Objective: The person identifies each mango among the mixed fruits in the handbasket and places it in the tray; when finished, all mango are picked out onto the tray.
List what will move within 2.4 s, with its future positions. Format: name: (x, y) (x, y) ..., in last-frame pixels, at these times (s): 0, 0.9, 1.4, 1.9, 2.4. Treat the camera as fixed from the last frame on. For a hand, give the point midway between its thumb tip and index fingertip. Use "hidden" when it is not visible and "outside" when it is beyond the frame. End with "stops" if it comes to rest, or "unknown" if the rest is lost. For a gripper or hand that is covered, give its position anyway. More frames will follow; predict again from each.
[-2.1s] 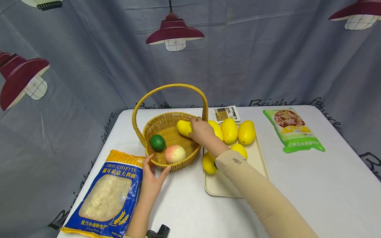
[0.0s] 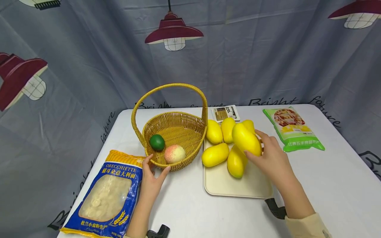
yellow mango: (246, 139) (258, 156) (253, 156) stops
right hand: (255, 142) (265, 158) (259, 156) stops

